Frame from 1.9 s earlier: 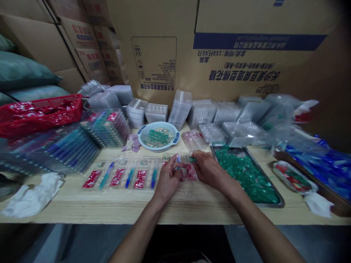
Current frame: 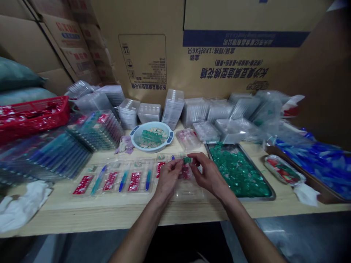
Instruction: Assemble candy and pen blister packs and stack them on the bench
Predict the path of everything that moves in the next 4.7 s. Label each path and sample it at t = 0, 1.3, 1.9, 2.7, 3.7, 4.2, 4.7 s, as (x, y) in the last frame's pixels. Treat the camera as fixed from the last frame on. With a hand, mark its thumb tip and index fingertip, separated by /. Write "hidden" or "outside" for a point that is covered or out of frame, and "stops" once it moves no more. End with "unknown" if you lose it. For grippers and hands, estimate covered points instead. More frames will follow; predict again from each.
clear plastic blister tray: (188, 180) (185, 182) (184, 182) (182, 180) (180, 174) (180, 168) (179, 167)
small green candy piece: (187, 160) (186, 166) (184, 165) (181, 160) (183, 158) (180, 153) (178, 153)
small green candy piece: hidden hidden hidden (183, 166) (185, 166) (181, 160) (180, 159)
left hand: (186, 160)/(187, 161) (185, 169)/(187, 168) (181, 170)/(185, 171) (181, 164)/(181, 165) (176, 164)/(164, 148) (176, 166)/(175, 158) (178, 166)/(164, 150)
right hand: (192, 164)/(189, 158) (189, 169)/(182, 165) (188, 167)/(184, 166) (187, 166)/(186, 165) (189, 170)/(185, 167) (201, 161)/(190, 152) (221, 156)/(219, 152)

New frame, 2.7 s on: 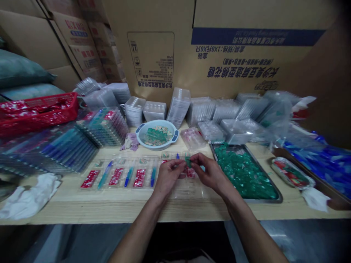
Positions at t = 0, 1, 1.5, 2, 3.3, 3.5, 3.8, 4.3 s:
clear plastic blister tray: (188, 178) (186, 171) (186, 166) (185, 165) (184, 168) (183, 170) stops
small green candy piece: (188, 158) (190, 156) (186, 151) (184, 151) (184, 153) (182, 154) (185, 156) (185, 156)
small green candy piece: (189, 164) (191, 164) (187, 158) (185, 157) hidden hidden hidden hidden
left hand: (188, 162)/(186, 163) (182, 161)/(170, 146) (181, 164)/(181, 156) (184, 164)/(170, 147) (185, 163)/(185, 161) (182, 165)/(184, 166) (185, 169)/(186, 171) (183, 170)/(186, 170)
right hand: (193, 164)/(192, 163) (195, 168)/(190, 165) (207, 159)/(196, 151) (227, 156)/(225, 152) (187, 163)/(186, 164) (188, 163)/(187, 168) (189, 168)/(185, 168) (189, 171)/(185, 165)

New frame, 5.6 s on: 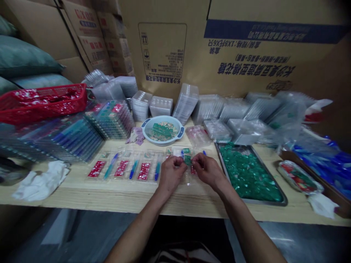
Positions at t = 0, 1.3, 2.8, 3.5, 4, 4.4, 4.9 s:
clear plastic blister tray: (187, 167) (188, 163) (184, 157) (192, 158) (202, 160) (196, 163) (192, 161)
small green candy piece: (186, 150) (190, 148) (185, 145) (193, 146) (205, 147) (198, 149) (194, 148)
small green candy piece: (187, 159) (191, 155) (186, 151) (193, 153) hidden hidden hidden
small green candy piece: hidden hidden hidden hidden (207, 156) (198, 158) (195, 158)
left hand: (184, 164)/(184, 166) (184, 165)/(187, 153) (181, 158)/(164, 141) (187, 160)/(186, 151) (207, 156)/(205, 157) (198, 156)/(197, 159) (193, 161)/(195, 161)
right hand: (193, 162)/(193, 165) (196, 163)/(194, 162) (207, 161)/(198, 151) (236, 155)/(233, 151) (210, 158)/(211, 158) (202, 160)/(197, 155) (196, 162)/(194, 158)

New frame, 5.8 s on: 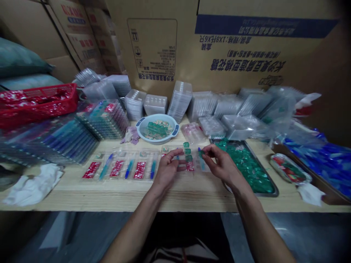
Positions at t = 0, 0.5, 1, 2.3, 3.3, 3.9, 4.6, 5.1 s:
clear plastic blister tray: (187, 159) (187, 159) (187, 158) (188, 157) (189, 159) (190, 156) (189, 153) (183, 151)
small green candy piece: (186, 145) (187, 145) (186, 144) (188, 144) (190, 147) (190, 145) (186, 140) (177, 138)
small green candy piece: (188, 151) (189, 151) (188, 150) (189, 151) (190, 154) (191, 151) (188, 146) (181, 144)
small green candy piece: (189, 158) (190, 158) (190, 157) (190, 158) (191, 161) (192, 157) (191, 153) (184, 150)
small green candy piece: (201, 154) (192, 165) (195, 163) (191, 166) (191, 168) (193, 163) (193, 159) (188, 156)
left hand: (182, 160)/(184, 151) (182, 162)/(184, 150) (182, 161)/(183, 150) (182, 162)/(181, 147) (186, 161)/(182, 147) (188, 160)/(174, 144) (186, 157)/(183, 147) (181, 156)/(176, 145)
right hand: (200, 156)/(202, 155) (196, 168)/(192, 165) (198, 165)/(197, 163) (199, 163)/(191, 155) (214, 160)/(202, 148) (233, 158)/(230, 157) (208, 161)/(202, 157) (203, 165)/(194, 156)

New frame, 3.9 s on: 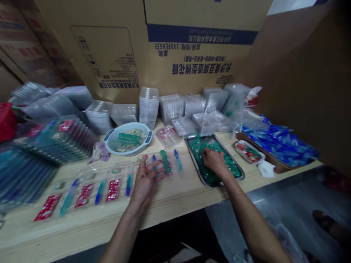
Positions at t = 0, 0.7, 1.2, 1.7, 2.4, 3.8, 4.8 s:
clear plastic blister tray: (164, 164) (163, 161) (158, 159) (156, 159) (155, 160) (154, 161) (151, 160)
small green candy piece: (162, 153) (155, 149) (146, 149) (142, 149) (141, 151) (141, 152) (154, 146)
small green candy piece: (165, 159) (158, 155) (151, 154) (147, 154) (146, 156) (146, 156) (157, 153)
small green candy piece: (166, 164) (161, 161) (155, 160) (153, 159) (152, 161) (151, 160) (161, 159)
small green candy piece: (168, 170) (165, 166) (160, 165) (158, 164) (157, 165) (156, 164) (164, 166)
small green candy piece: hidden (175, 165) (171, 165) (166, 169) (164, 170) hidden hidden
left hand: (160, 169)/(147, 154) (157, 167)/(154, 156) (153, 167)/(146, 156) (152, 169)/(142, 157) (150, 168)/(139, 157) (148, 166)/(138, 158) unknown
right hand: (206, 155)/(204, 154) (180, 165)/(174, 162) (176, 170)/(167, 163) (170, 173)/(162, 170) (169, 174)/(160, 168) (168, 175)/(158, 170) (170, 180)/(163, 173)

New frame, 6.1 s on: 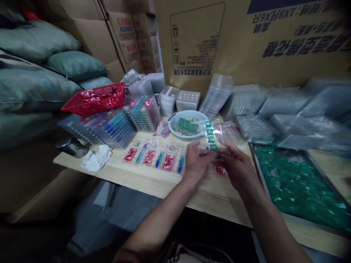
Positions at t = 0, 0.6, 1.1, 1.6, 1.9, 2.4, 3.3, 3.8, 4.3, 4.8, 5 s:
clear plastic blister tray: (213, 139) (190, 120) stops
clear plastic blister tray: hidden (184, 154) (177, 154) (186, 152) (220, 143) (235, 158) (245, 158) (232, 157) (225, 156) (227, 161) (228, 165)
small green candy piece: hidden hidden hidden hidden hidden hidden (259, 153) (232, 153) (227, 155) (238, 150) (237, 150)
left hand: (218, 150)/(200, 141) (180, 124)/(175, 120) (168, 162)/(169, 156) (174, 144)/(174, 143) (199, 132)/(199, 134) (227, 157)/(229, 148) (251, 158)/(251, 158) (238, 158)/(241, 158) (225, 157)/(232, 155) (225, 161)/(223, 149) (227, 162)/(222, 146)
right hand: (218, 152)/(220, 140) (227, 151)/(226, 146) (186, 153)/(188, 154) (200, 143)/(202, 144) (246, 149)/(241, 148) (270, 178)/(252, 166) (263, 157)/(253, 151) (238, 157)/(234, 153) (233, 158)/(225, 152) (245, 153)/(241, 150) (242, 155)/(239, 151)

